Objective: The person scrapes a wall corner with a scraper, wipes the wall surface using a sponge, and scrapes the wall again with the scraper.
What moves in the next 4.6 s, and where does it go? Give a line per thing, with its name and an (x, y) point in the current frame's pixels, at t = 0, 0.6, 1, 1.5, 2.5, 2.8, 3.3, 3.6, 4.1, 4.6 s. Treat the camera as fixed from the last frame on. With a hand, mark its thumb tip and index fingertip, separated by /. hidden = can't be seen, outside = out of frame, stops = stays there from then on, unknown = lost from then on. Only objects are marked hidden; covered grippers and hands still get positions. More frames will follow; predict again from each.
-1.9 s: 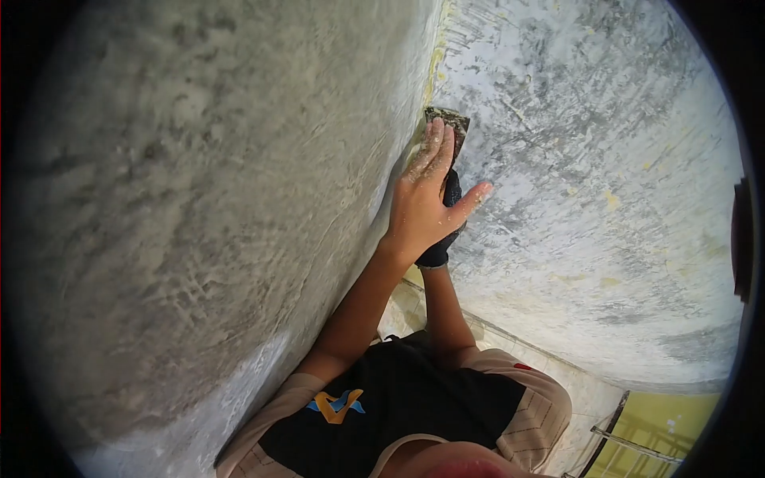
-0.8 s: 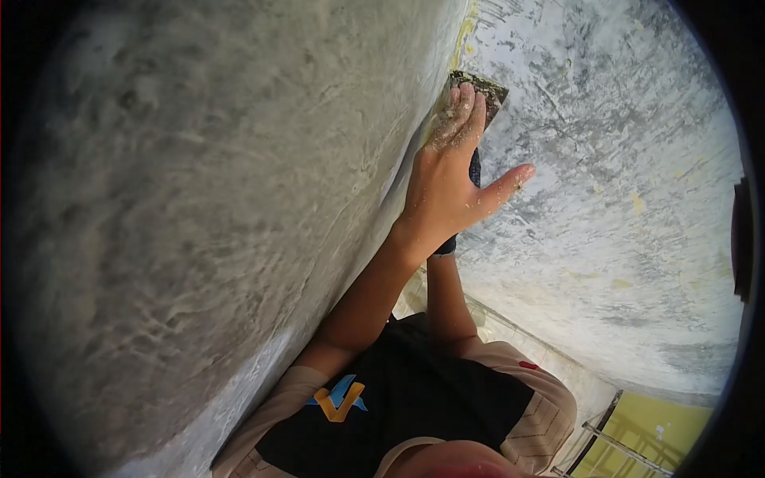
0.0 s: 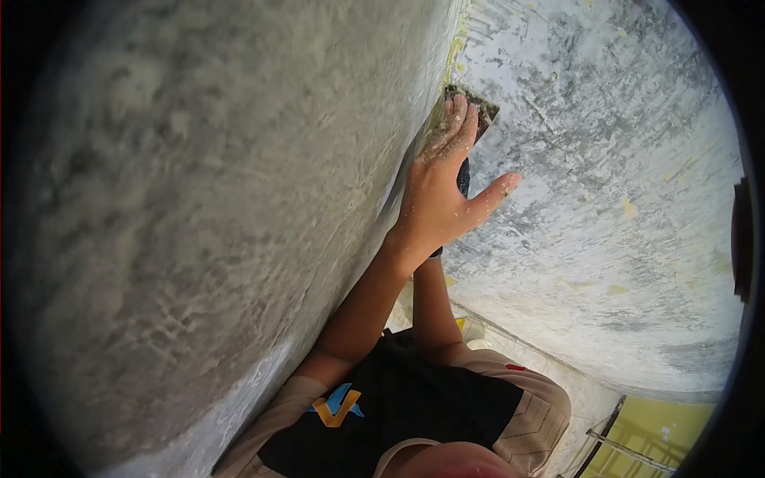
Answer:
metal scraper with orange handle: (465, 129) (466, 132) (466, 133) (474, 121) (473, 125) (472, 123) (476, 112) (479, 103) (480, 115) (481, 109)

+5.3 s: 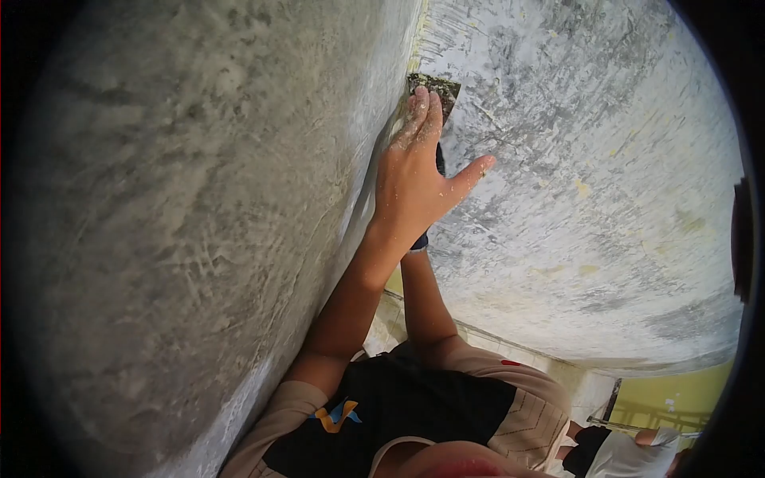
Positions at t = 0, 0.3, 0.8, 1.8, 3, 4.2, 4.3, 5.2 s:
metal scraper with orange handle: (430, 118) (431, 114) (430, 124) (433, 118) (463, 362) (422, 254) (426, 244) (419, 192)
left hand: (489, 162)/(432, 100) (489, 161)/(431, 100) (488, 167)/(432, 104) (498, 162)/(437, 95) (340, 387)/(336, 388) (409, 271)/(385, 253) (422, 266)/(391, 243) (427, 196)/(398, 185)

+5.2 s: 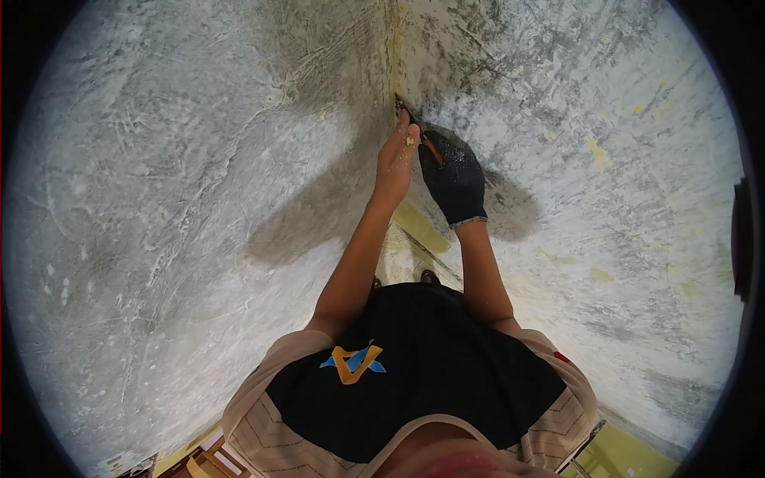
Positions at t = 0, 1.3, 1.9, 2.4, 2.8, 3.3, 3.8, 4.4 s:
metal scraper with orange handle: (415, 123) (405, 140) (391, 138) (390, 137) (383, 152) (389, 144) (383, 149) (383, 149)
left hand: (416, 126)/(402, 115) (400, 137)/(399, 128) (390, 174)/(373, 141) (358, 208)/(350, 177) (356, 210)/(353, 182) (361, 199)/(360, 173) (372, 201)/(366, 173) (369, 199)/(364, 177)
right hand: (425, 149)/(427, 133) (407, 168)/(410, 146) (380, 165)/(388, 144) (377, 157)/(383, 139) (379, 163)/(381, 151) (381, 161)/(384, 148) (377, 164)/(382, 150) (369, 159)/(385, 139)

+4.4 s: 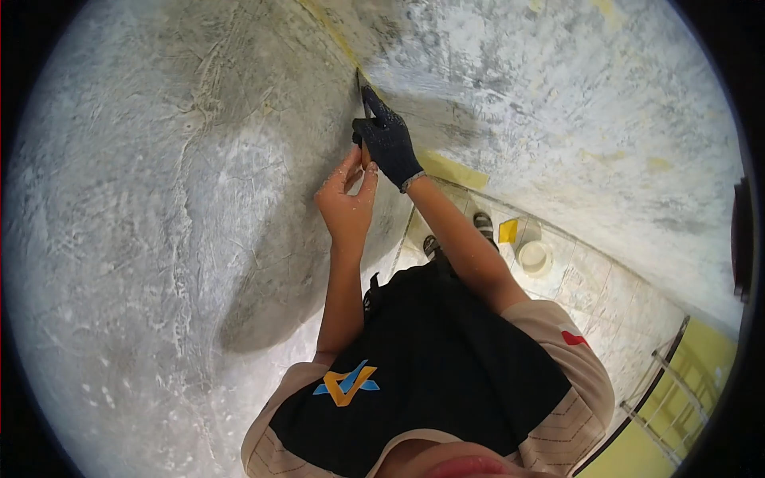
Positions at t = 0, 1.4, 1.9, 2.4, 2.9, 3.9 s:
metal scraper with orange handle: (365, 108) (415, 130) (382, 70) (349, 54) (345, 54) (358, 61)
left hand: (371, 167)/(356, 146) (405, 104)/(404, 106) (415, 81)/(361, 68) (370, 61)/(347, 48) (366, 52)/(350, 49) (370, 58)/(354, 62)
right hand: (353, 125)/(363, 97) (453, 159)/(426, 122) (420, 84)/(407, 66) (389, 76)/(375, 55) (382, 68)/(366, 52) (393, 89)/(380, 78)

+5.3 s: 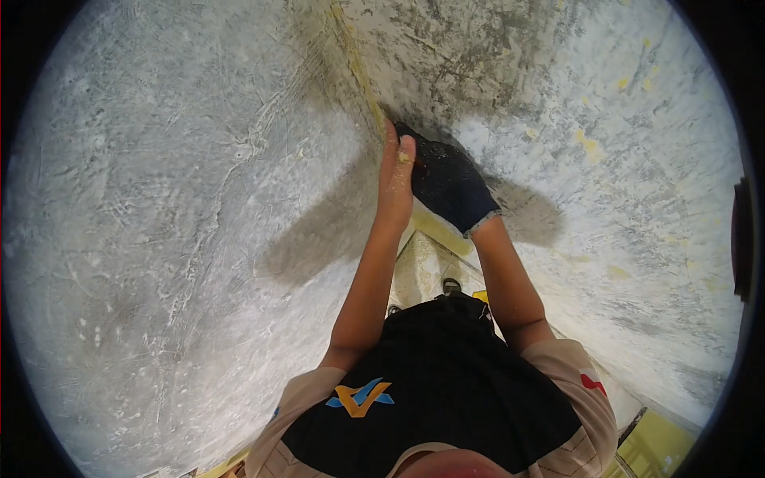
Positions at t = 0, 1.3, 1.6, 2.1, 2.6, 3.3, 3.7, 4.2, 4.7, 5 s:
metal scraper with orange handle: (396, 127) (397, 171) (418, 218) (420, 248) (424, 239) (498, 308) (477, 294) (454, 285) (456, 283) (461, 288)
yellow sponge: (480, 296) (480, 296) (480, 296) (480, 296) (480, 296) (480, 296) (480, 296) (482, 296) (486, 297) (453, 260)
left hand: (402, 135)/(391, 123) (416, 195)/(400, 165) (435, 236)/(412, 205) (435, 254)/(418, 238) (423, 251)/(414, 232) (457, 277)/(461, 275) (475, 303)/(475, 304) (455, 290)/(455, 290) (457, 288)/(456, 289) (463, 292)/(459, 294)
right hand: (409, 165)/(405, 147) (423, 201)/(408, 176) (430, 243)/(428, 229) (429, 265)/(429, 259) (435, 247)/(427, 235) (494, 317)/(498, 312) (472, 306)/(478, 300) (473, 300)/(485, 296) (487, 298)/(485, 296) (457, 269)/(453, 259)

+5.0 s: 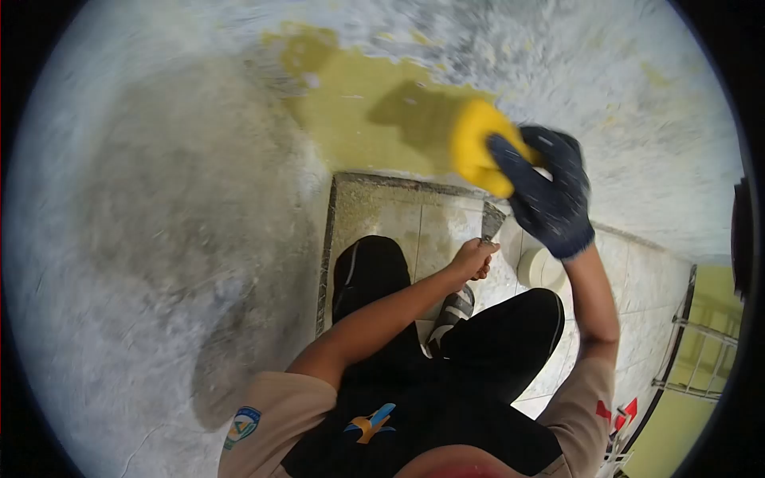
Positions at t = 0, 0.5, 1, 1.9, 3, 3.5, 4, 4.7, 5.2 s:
metal scraper with orange handle: (488, 235) (464, 228) (456, 230) (455, 240) (461, 260) (456, 261) (457, 276) (466, 293) hidden
yellow sponge: (488, 147) (334, 100) (343, 127) (570, 268) (573, 277) (573, 237) (319, 104) (307, 116) hidden
left hand: (497, 243)/(489, 251) (479, 237)/(468, 246) (469, 243)/(455, 251) (467, 253)/(459, 253) (468, 275)/(459, 274) (464, 278)/(449, 270) (461, 294)/(447, 283) (462, 311)/(454, 298) (449, 342)/(449, 331)
right hand: (509, 175)/(494, 139) (362, 101)/(335, 91) (361, 131)/(345, 127) (571, 259)/(574, 260) (584, 261)/(580, 267) (577, 230)/(573, 218) (354, 124)/(318, 116) (330, 140)/(304, 127) (375, 180)/(360, 172)

